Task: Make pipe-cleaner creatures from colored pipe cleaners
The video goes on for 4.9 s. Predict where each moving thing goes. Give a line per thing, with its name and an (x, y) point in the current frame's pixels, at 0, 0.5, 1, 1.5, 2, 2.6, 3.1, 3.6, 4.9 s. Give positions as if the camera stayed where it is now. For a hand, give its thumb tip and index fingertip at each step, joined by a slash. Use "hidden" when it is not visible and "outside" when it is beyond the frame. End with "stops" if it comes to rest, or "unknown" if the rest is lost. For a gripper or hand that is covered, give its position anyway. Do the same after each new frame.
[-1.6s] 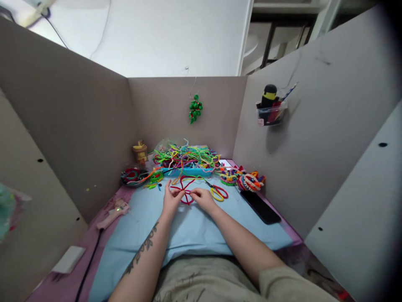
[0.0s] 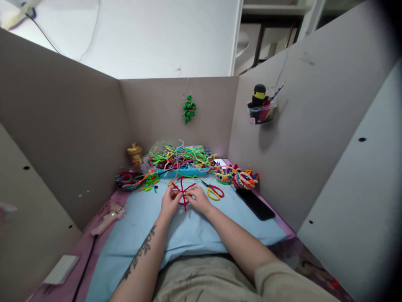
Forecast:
left hand: (182, 193)/(177, 187) (183, 192)/(184, 193) (178, 190)/(179, 193) (180, 191)/(178, 191) (182, 192)/(182, 195) (179, 190)/(176, 197) (184, 194)/(182, 189) (183, 196)/(185, 194) (181, 192)/(175, 186)
right hand: (186, 196)/(184, 197) (184, 195)/(182, 197) (179, 201)/(176, 203) (189, 191)/(186, 187) (183, 196)/(183, 198) (187, 195)/(187, 200) (185, 192)/(185, 193) (190, 187)/(193, 191) (185, 192)/(185, 194)

